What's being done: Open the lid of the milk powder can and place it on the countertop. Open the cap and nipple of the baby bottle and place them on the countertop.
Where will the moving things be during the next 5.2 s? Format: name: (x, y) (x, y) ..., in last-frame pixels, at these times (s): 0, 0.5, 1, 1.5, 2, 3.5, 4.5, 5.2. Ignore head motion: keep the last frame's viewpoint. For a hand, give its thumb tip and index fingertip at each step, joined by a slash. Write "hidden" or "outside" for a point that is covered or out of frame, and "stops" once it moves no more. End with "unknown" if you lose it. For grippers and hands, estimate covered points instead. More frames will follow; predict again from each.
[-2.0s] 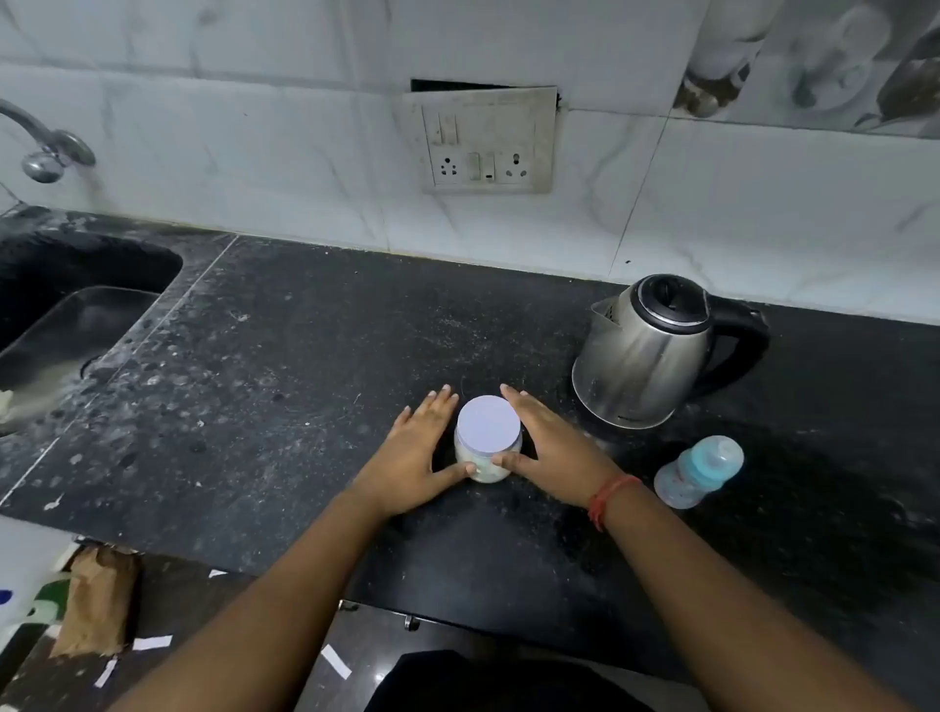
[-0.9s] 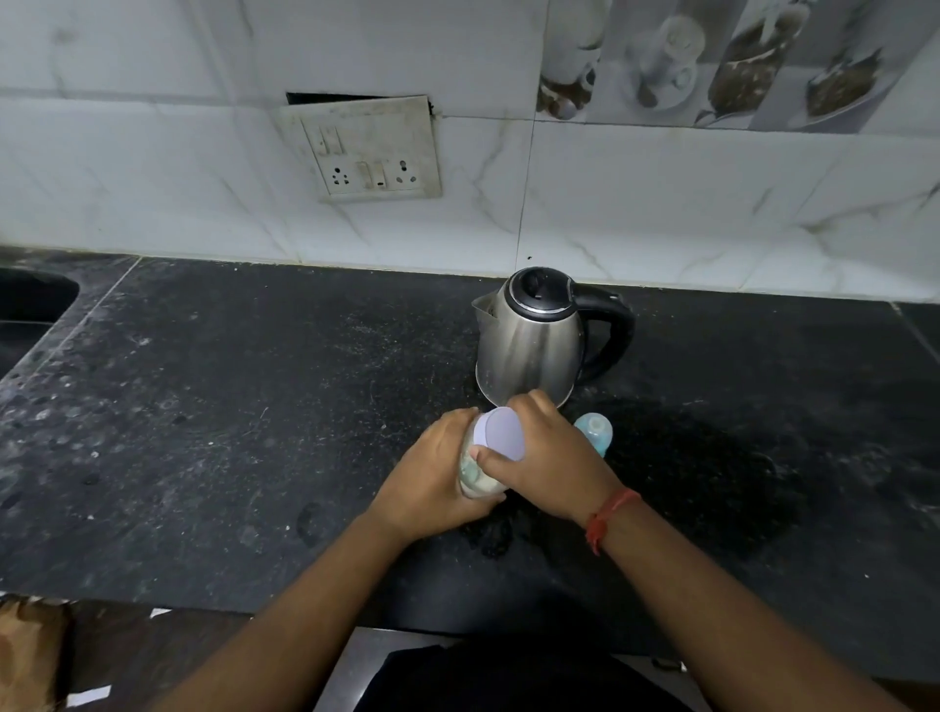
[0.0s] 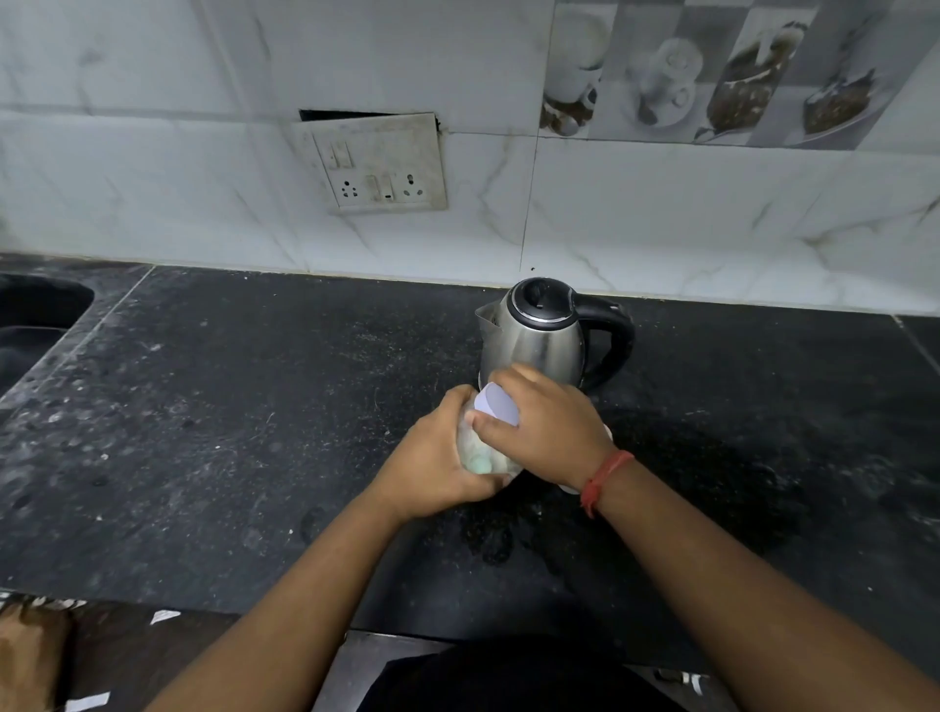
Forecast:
clear milk powder jar: (483, 446) (486, 458) (480, 432) (483, 436) (476, 441) (386, 456) stops
round lavender lid: (498, 404) (504, 408) (497, 395) (502, 398) (497, 405) (468, 472) (501, 473) (501, 473)
clear baby bottle: (575, 472) (575, 472) (575, 472) (575, 472) (575, 472) (575, 472) (571, 472) (553, 473)
clear dome bottle cap: (594, 438) (594, 438) (594, 438) (594, 438) (594, 438) (594, 438) (591, 437) (610, 449)
left hand: (507, 479)/(486, 400) (500, 485)/(495, 391) (497, 469)/(477, 379) (501, 472)/(480, 384) (494, 481)/(475, 390) (405, 496)/(369, 433) (542, 471)/(510, 386) (557, 490)/(562, 437)
right hand: (470, 411)/(495, 395) (495, 430)/(457, 382) (486, 407)/(491, 340) (488, 416)/(488, 342) (486, 434)/(493, 344) (470, 506)/(496, 468) (572, 463)/(588, 417) (577, 432)/(584, 445)

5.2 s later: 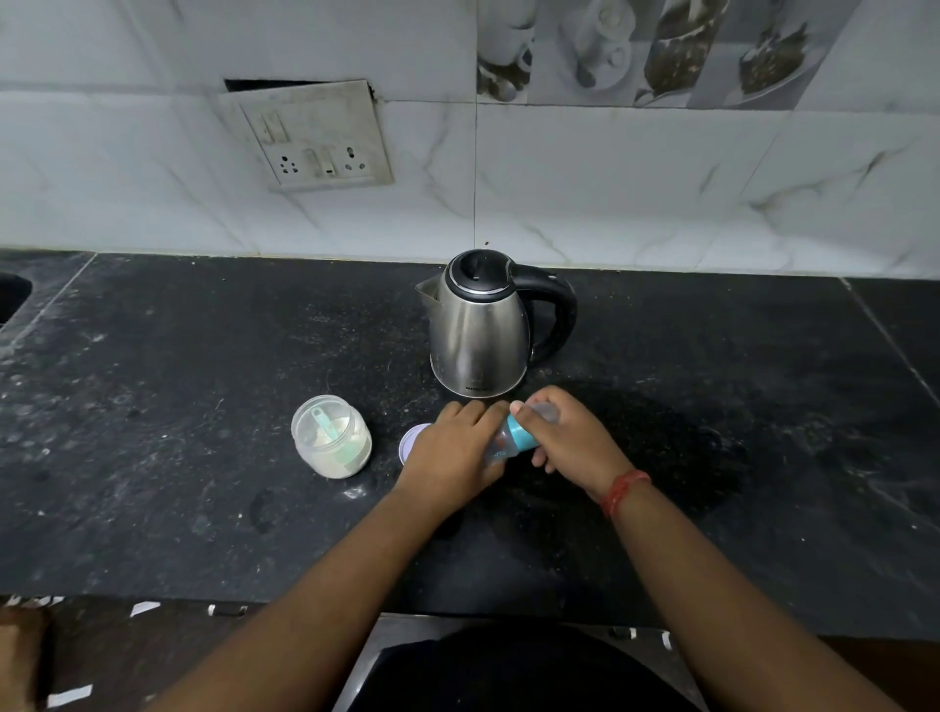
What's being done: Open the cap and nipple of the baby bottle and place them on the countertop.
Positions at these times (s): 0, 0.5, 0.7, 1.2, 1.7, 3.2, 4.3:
clear baby bottle: (498, 445) (466, 434) (471, 435) (488, 433) (519, 436) (496, 423) (497, 436)
clear dome bottle cap: (542, 417) (592, 411) (610, 438) (620, 442) stops
bottle nipple with blue ring: (521, 430) (483, 406) (487, 409) (504, 404) (544, 392) (553, 365) (551, 447)
left hand: (499, 460)/(503, 409) (489, 445)/(475, 394) (494, 447)/(478, 394) (507, 450)/(490, 406) (535, 457)/(521, 417) (518, 449)/(504, 395) (507, 467)/(498, 412)
right hand: (513, 402)/(522, 415) (576, 420)/(586, 391) (612, 454)/(612, 418) (530, 416)/(531, 401) (501, 390)/(503, 396) (543, 383)/(555, 342) (545, 466)/(560, 413)

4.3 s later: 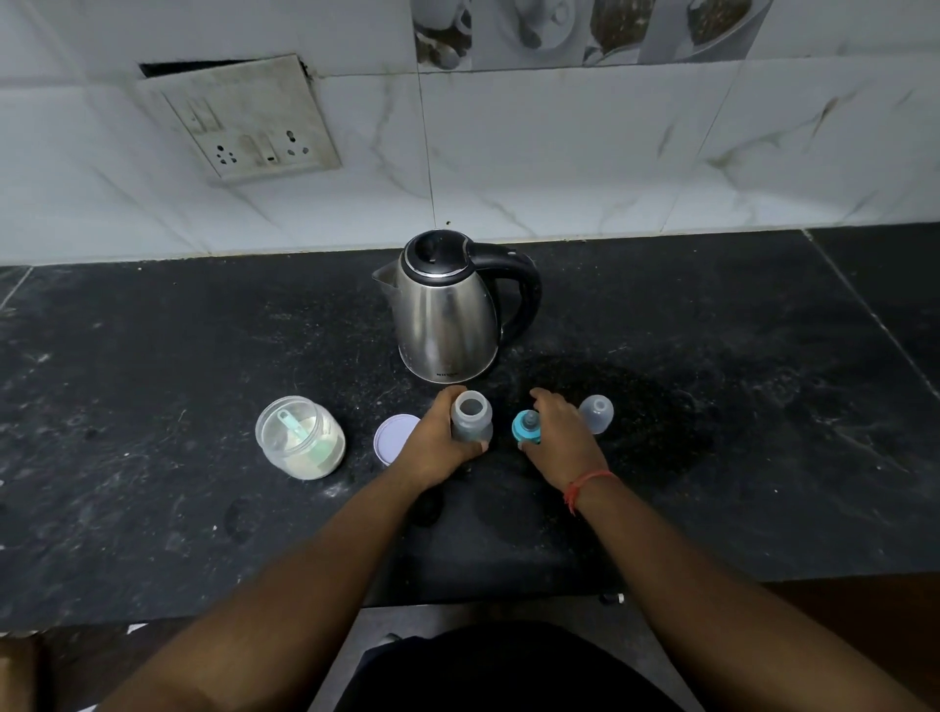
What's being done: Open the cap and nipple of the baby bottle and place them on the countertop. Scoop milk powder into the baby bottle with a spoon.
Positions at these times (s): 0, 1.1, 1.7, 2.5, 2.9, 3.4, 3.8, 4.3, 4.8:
clear milk powder jar: (301, 437) (301, 437) (310, 439) (359, 449) (364, 436) (363, 430) (358, 422) (348, 422) (339, 424)
clear baby bottle: (472, 420) (444, 422) stops
small mint green scoop: (292, 424) (292, 424) (303, 434) (345, 432) (368, 430) (371, 426) (370, 411) (361, 412) (355, 406)
left hand: (484, 450)/(470, 396) (280, 459)/(226, 387) (327, 471)/(294, 404) (383, 479)/(348, 402) (386, 465)/(344, 396) (385, 460)/(345, 389) (373, 455)/(329, 387) (362, 452)/(316, 389) (350, 455)/(307, 393)
right hand: (522, 445)/(533, 390) (318, 416)/(320, 374) (326, 432)/(317, 403) (373, 439)/(360, 411) (375, 427)/(378, 416) (359, 435)/(367, 426) (376, 404)/(385, 407) (368, 403)/(382, 409) (358, 396)/(375, 401)

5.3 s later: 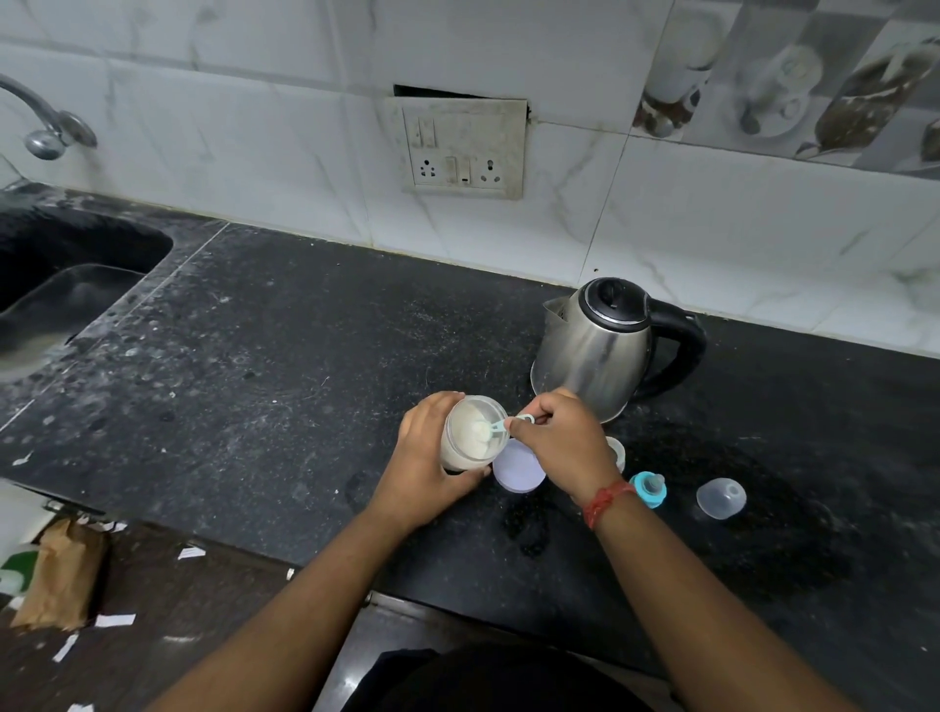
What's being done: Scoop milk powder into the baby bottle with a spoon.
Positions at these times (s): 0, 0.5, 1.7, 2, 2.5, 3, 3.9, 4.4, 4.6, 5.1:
clear milk powder jar: (472, 435) (456, 432) (431, 427) stops
clear baby bottle: (614, 455) (614, 455) (614, 455) (614, 455) (614, 463) (607, 447) (597, 445) (593, 441) (594, 440) (598, 435)
small mint green scoop: (499, 426) (481, 424) (541, 398) (656, 415) (700, 440) (663, 434) (639, 438) (628, 437) (631, 433) (637, 429)
left hand: (487, 468)/(465, 400) (473, 467)/(449, 398) (518, 439)/(478, 356) (604, 477)/(574, 390) (611, 483)/(615, 448) (611, 466)/(605, 419) (607, 465)/(602, 419) (607, 464)/(599, 419) (606, 462)/(600, 417) (615, 459)/(609, 413)
right hand: (509, 421)/(522, 429) (495, 418)/(507, 433) (562, 408)/(566, 408) (674, 427)/(677, 427) (716, 451)/(717, 453) (681, 438)/(682, 446) (638, 439)/(652, 450) (629, 437)/(641, 445) (633, 435)/(645, 441) (636, 431)/(652, 438)

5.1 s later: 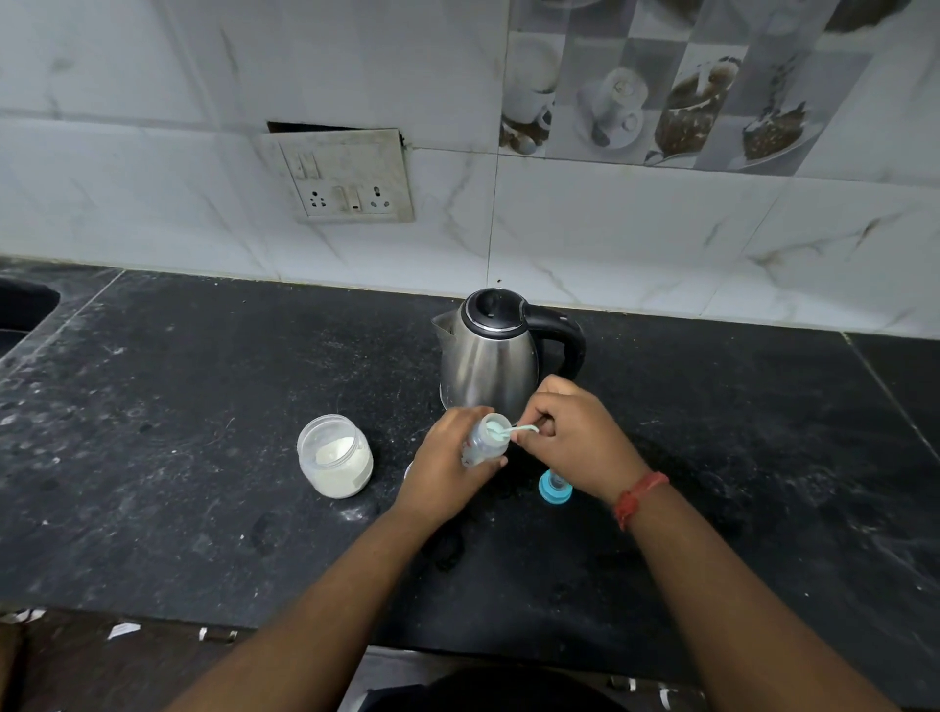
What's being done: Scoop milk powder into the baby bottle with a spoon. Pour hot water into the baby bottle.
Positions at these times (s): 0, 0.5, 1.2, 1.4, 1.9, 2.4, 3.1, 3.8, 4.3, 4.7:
clear baby bottle: (485, 440) (486, 441) (500, 467) (500, 466) (496, 471) (496, 471) (496, 471) (496, 471) (500, 468) (499, 462)
small mint green scoop: (508, 430) (512, 426) (552, 433) (550, 435) (444, 409) (340, 443) stops
left hand: (506, 462)/(496, 418) (506, 459)/(496, 416) (512, 488)/(514, 447) (509, 494)/(492, 429) (386, 440)/(352, 381) (331, 480)/(294, 409) (336, 473)/(301, 405) (486, 459)/(473, 399) (513, 484)/(499, 434) (507, 478)/(506, 437)
right hand: (514, 433)/(527, 437) (533, 426)/(544, 436) (577, 437)/(579, 446) (575, 440)/(578, 449) (467, 411)/(473, 423) (342, 440)/(348, 441) (336, 433)/(344, 427) (543, 391)/(544, 394) (557, 356)/(571, 332) (548, 368)/(549, 356)

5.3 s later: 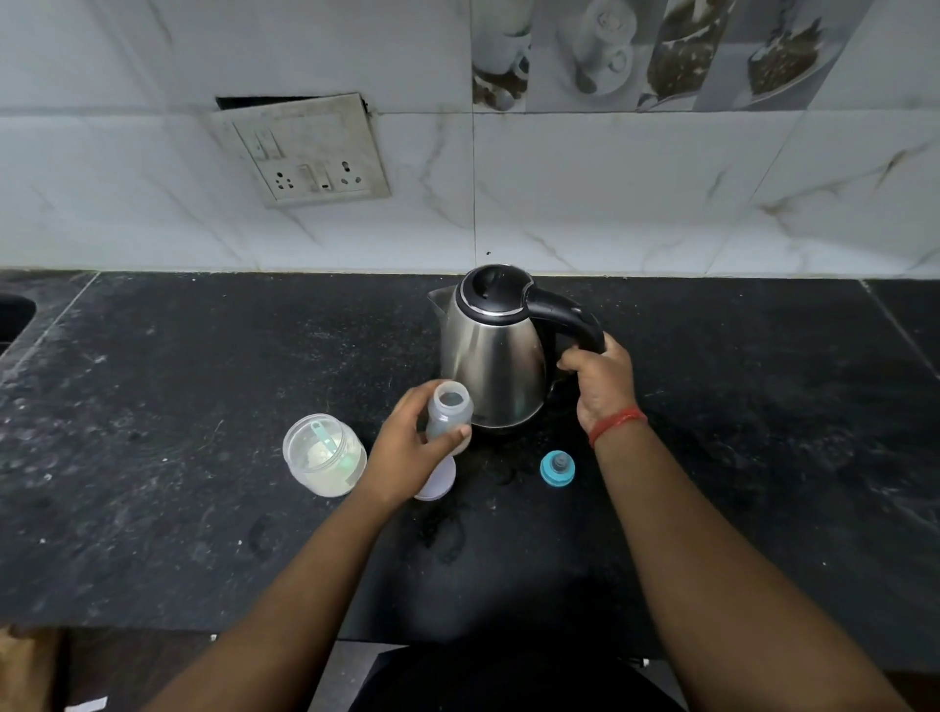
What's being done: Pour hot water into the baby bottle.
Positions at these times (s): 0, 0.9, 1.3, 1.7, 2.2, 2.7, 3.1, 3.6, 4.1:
clear baby bottle: (449, 415) (414, 413) (412, 432) (418, 444) (419, 449) stops
steel kettle with black handle: (496, 349) (542, 430) (547, 465) (554, 476) (557, 483) (557, 479) (559, 469) stops
left hand: (465, 429)/(455, 387) (437, 429)/(420, 381) (436, 449)/(417, 399) (439, 462)/(424, 413) (443, 469)/(422, 424) (438, 466)/(421, 417) (443, 465)/(425, 418) stops
right hand: (559, 369)/(567, 348) (634, 409)/(644, 390) (637, 441)/(652, 426) (641, 439)/(642, 410) (640, 431)/(639, 415) (642, 429)/(646, 411) (642, 415)/(648, 400) (639, 406)/(652, 406) (639, 402)/(654, 404)

